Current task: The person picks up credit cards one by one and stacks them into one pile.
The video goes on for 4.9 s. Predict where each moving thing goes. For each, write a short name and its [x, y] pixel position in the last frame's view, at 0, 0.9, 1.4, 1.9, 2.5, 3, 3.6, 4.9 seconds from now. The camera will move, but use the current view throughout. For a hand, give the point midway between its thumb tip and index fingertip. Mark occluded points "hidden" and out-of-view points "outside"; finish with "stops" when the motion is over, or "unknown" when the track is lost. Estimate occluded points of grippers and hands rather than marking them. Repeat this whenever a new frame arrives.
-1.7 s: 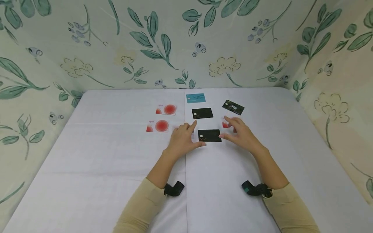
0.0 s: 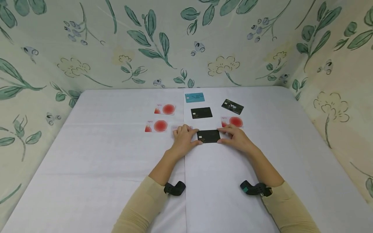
black credit card: [209, 136] [209, 135] [208, 137] [207, 141] [203, 147] [203, 154] [193, 154] [196, 154]
left hand: [204, 136] [203, 136] [203, 139] [201, 143] [197, 149] [195, 155] [192, 152] [192, 155]
right hand: [221, 136] [222, 135] [220, 138] [218, 143] [216, 149] [217, 158] [210, 156] [204, 157]

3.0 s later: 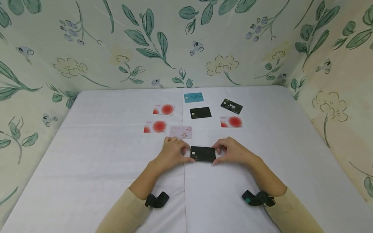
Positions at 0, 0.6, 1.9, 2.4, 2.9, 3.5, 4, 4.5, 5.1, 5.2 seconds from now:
black credit card: [203, 154] [193, 155] [195, 155] [196, 155] [196, 156] [196, 156] [196, 156] [196, 154] [199, 156] [199, 157]
right hand: [217, 158] [210, 156] [204, 158] [207, 156] [204, 161] [202, 159] [204, 159] [208, 156] stops

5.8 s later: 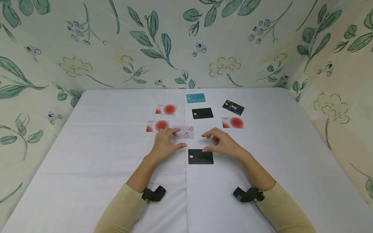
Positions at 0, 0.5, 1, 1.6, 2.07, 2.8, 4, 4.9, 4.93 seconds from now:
pink floral credit card: [183, 132] [183, 132] [183, 132] [183, 133] [183, 133] [184, 133] [194, 138] [202, 150] [202, 150]
left hand: [186, 138] [180, 131] [179, 131] [178, 131] [178, 133] [180, 133] [188, 139] [196, 152] [196, 152]
right hand: [206, 144] [200, 136] [196, 132] [195, 133] [195, 133] [195, 134] [203, 140] [213, 153] [213, 153]

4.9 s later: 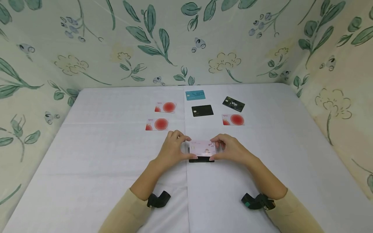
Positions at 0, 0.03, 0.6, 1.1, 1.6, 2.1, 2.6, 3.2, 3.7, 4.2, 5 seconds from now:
left hand: [196, 150] [196, 151] [194, 155] [194, 157] [193, 157] [193, 156] [193, 156] [193, 155] [192, 146] [185, 136] [169, 122]
right hand: [213, 151] [213, 152] [213, 155] [213, 157] [213, 156] [213, 156] [214, 156] [213, 154] [213, 148] [203, 139] [188, 129]

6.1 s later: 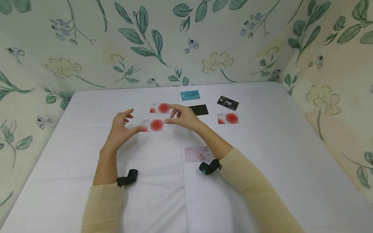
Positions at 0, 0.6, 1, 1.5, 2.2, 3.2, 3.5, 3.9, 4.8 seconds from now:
white credit card with red circle: [153, 126] [153, 126] [153, 125] [153, 126] [154, 128] [155, 130] [156, 130] [158, 129] [167, 134]
left hand: [140, 118] [144, 124] [146, 125] [147, 127] [147, 129] [148, 131] [148, 132] [150, 133] [159, 137]
right hand: [168, 114] [164, 121] [165, 125] [164, 126] [164, 128] [166, 130] [167, 131] [170, 131] [179, 135]

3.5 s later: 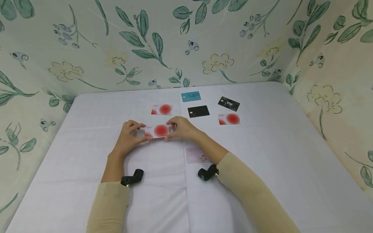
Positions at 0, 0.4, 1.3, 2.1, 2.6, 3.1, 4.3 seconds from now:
white credit card with red circle: [157, 131] [159, 131] [168, 135] [182, 142] [189, 146] [197, 149] [199, 154]
left hand: [150, 134] [151, 134] [160, 138] [173, 144] [181, 148] [188, 153] [191, 157]
right hand: [168, 132] [171, 132] [180, 136] [195, 142] [204, 148] [210, 150] [212, 156]

